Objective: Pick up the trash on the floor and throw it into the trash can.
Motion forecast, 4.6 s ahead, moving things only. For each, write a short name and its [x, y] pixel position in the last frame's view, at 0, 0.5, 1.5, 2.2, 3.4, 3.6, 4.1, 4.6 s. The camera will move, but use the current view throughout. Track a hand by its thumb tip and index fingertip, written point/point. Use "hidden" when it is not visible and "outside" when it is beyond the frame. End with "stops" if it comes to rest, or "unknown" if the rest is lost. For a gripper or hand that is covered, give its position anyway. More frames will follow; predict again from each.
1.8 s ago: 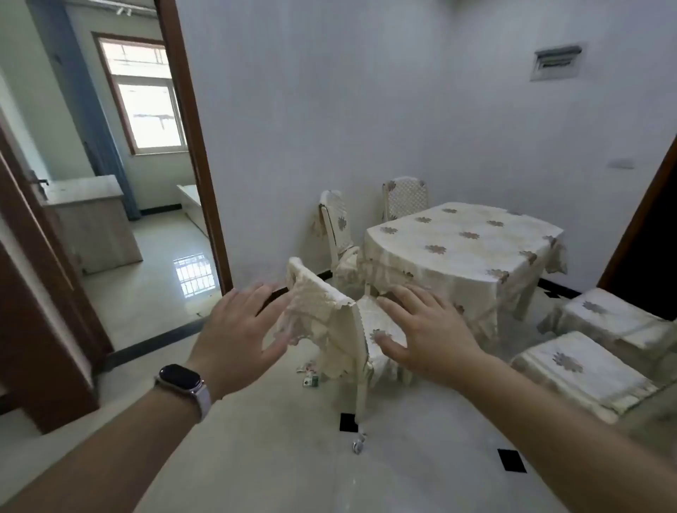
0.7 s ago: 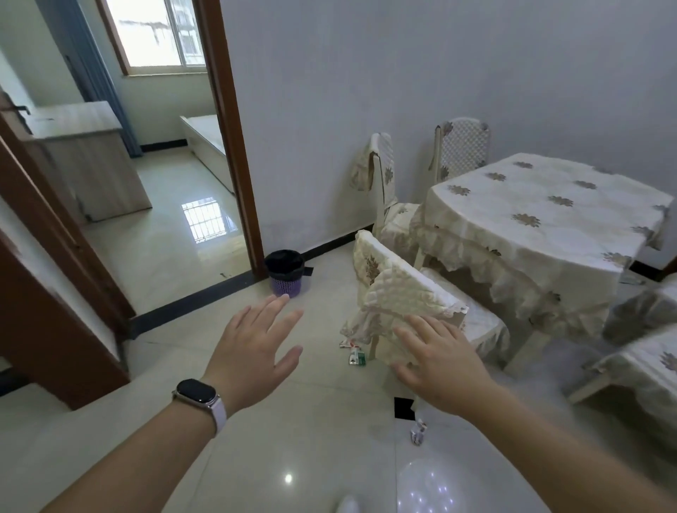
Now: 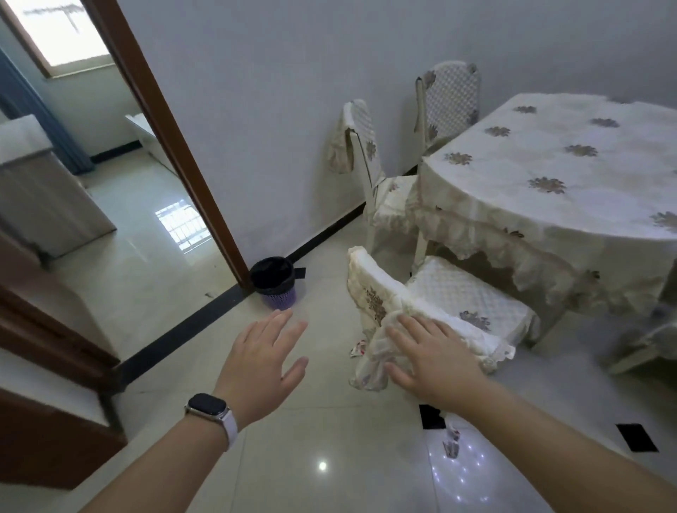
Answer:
green, white and red wrappers: [358, 348] [358, 348] [358, 348] [358, 348] [369, 372] [362, 383] [303, 355] [240, 289]
small crumpled white and red wrapper: [452, 442] [452, 442] [452, 442] [452, 442] [409, 416] [380, 406] [320, 368] [271, 286]
left hand: [303, 360]/[299, 329] [301, 313]/[308, 292] [345, 379]/[352, 367] [368, 386]/[374, 374] [366, 383]/[365, 383] [356, 385]/[353, 386] [298, 355]/[295, 360] [235, 291]/[233, 291]
right hand: [388, 364]/[391, 335] [360, 333]/[372, 315] [373, 413]/[388, 405] [418, 440]/[430, 429] [407, 417]/[408, 423] [378, 408]/[379, 412] [319, 372]/[321, 377] [271, 291]/[272, 295]

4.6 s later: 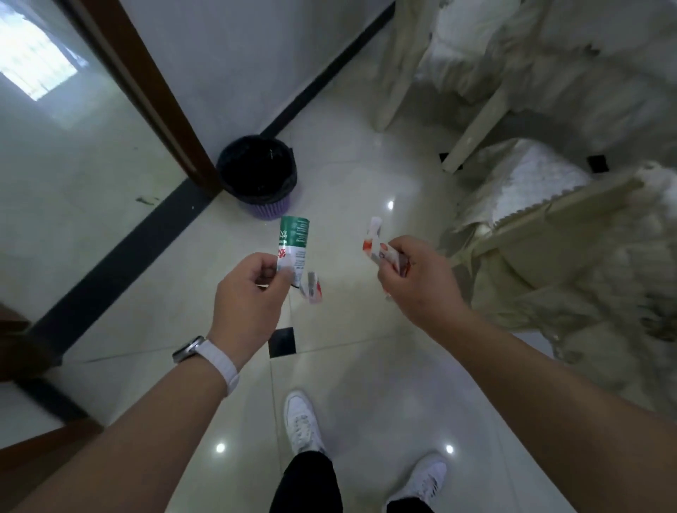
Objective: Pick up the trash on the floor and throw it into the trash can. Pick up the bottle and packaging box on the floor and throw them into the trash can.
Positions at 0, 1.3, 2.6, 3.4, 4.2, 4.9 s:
green, white and red wrappers: [295, 255] outside [246, 156] [260, 164] stops
small crumpled white and red wrapper: [380, 246] outside [265, 135] [246, 160] [246, 160] hidden
left hand: [288, 266]/[289, 270] outside [237, 143]/[238, 149] [236, 91]/[230, 92] outside outside
right hand: [384, 262]/[390, 270] outside [267, 139]/[269, 138] [269, 88]/[273, 86] outside outside

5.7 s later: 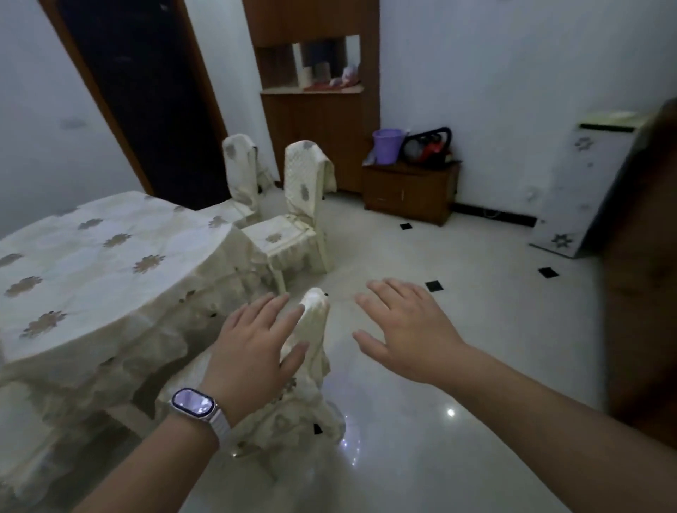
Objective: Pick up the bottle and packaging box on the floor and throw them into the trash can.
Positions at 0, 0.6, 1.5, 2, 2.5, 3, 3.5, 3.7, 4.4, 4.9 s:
left hand: [302, 342]/[295, 315] [411, 250]/[409, 235] [373, 184]/[372, 180] [386, 153]/[382, 150] [377, 140]/[375, 137] [360, 120]/[359, 118] [365, 112]/[363, 110] [370, 102]/[368, 101] [340, 104]/[337, 104] [312, 102]/[309, 102]
right hand: [359, 331]/[364, 303] [450, 246]/[458, 232] [402, 180]/[409, 176] [404, 146]/[407, 145] [395, 132]/[398, 132] [375, 115]/[378, 114] [376, 109]/[378, 108] [380, 99]/[381, 99] [348, 98]/[346, 97] [319, 98]/[318, 98]

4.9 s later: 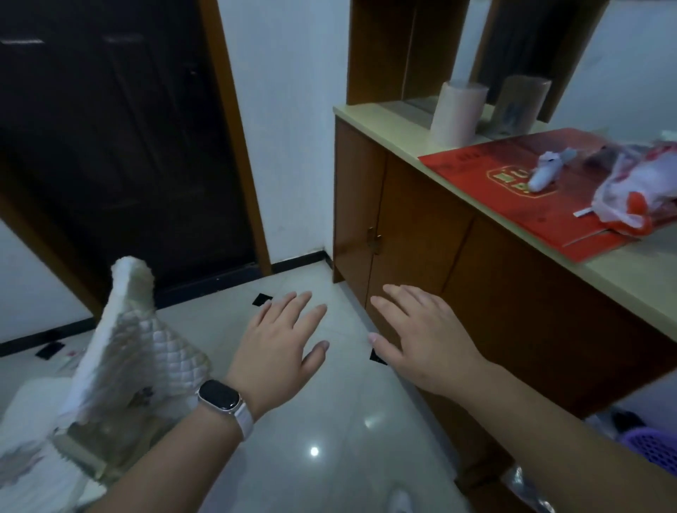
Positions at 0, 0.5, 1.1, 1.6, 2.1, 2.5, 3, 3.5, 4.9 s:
left hand: [324, 341]/[318, 311] [297, 231]/[286, 219] [240, 193]/[228, 189] [156, 180]/[147, 178] [103, 184]/[94, 188] [75, 168]/[60, 172] [15, 191]/outside outside [89, 365]/[83, 386]
right hand: [371, 334]/[374, 301] [332, 219]/[326, 208] [271, 188]/[265, 182] [182, 164]/[178, 160] [131, 166]/[125, 167] [101, 150]/[90, 151] [41, 170]/[31, 177] outside [61, 349]/[51, 353]

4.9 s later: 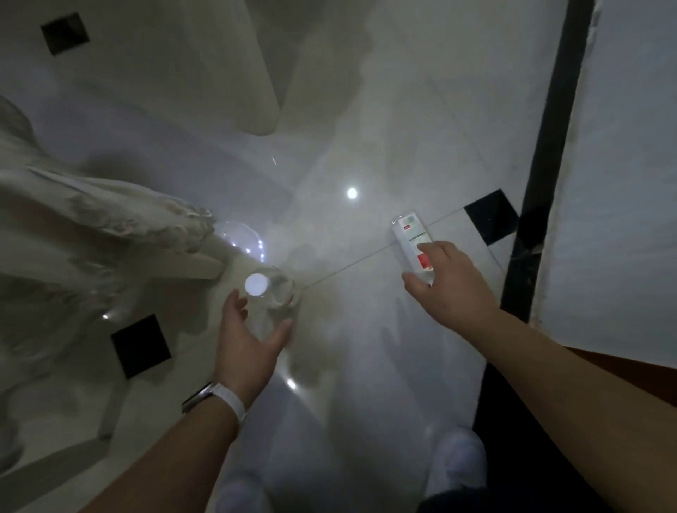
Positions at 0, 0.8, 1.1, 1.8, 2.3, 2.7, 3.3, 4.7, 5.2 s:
clear plastic bottle with white cap: [272, 290] [274, 272] [241, 306] hidden hidden hidden hidden hidden hidden
clear packaging box with red and green label: [417, 249] [415, 239] [430, 260] hidden hidden hidden hidden hidden hidden
left hand: [291, 322]/[242, 292] [303, 281]/[273, 266] [290, 329]/[239, 302] unknown
right hand: [405, 273]/[422, 247] [399, 256]/[419, 239] [413, 298]/[440, 263] unknown

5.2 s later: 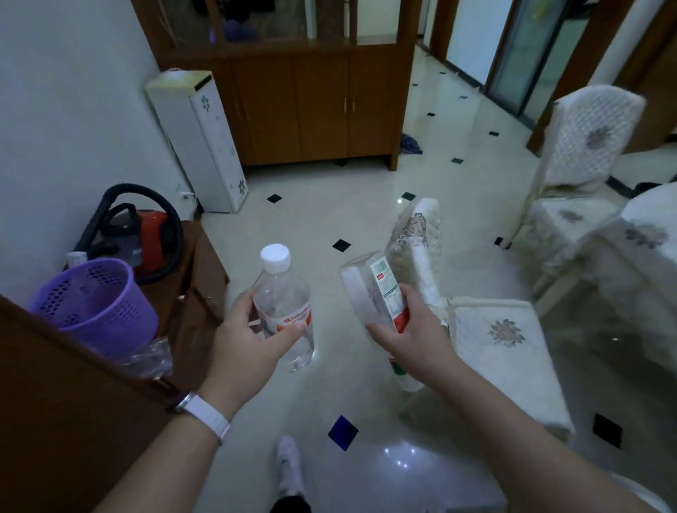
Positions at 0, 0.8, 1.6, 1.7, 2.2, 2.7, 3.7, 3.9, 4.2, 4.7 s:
clear plastic bottle with white cap: [284, 309] [303, 155] [372, 90] [375, 88] [382, 59] [416, 55] [490, 33] [505, 26] [526, 33] [585, 28]
clear packaging box with red and green label: [378, 301] [363, 158] [408, 96] [409, 95] [411, 62] [443, 54] [512, 34] [525, 28] [546, 32] [608, 30]
left hand: [302, 327]/[280, 287] [309, 162]/[304, 150] [377, 96]/[374, 84] [379, 95]/[376, 84] [385, 66]/[384, 53] [419, 59]/[419, 50] [490, 37]/[492, 30] [505, 30]/[508, 23] [526, 37]/[530, 29] [583, 31]/[591, 24]
right hand: [367, 323]/[382, 289] [355, 170]/[368, 153] [402, 104]/[412, 94] [403, 102]/[412, 93] [406, 69]/[413, 60] [437, 58]/[445, 54] [504, 35]/[518, 33] [517, 31]/[530, 27] [538, 36]/[550, 31] [599, 33]/[612, 30]

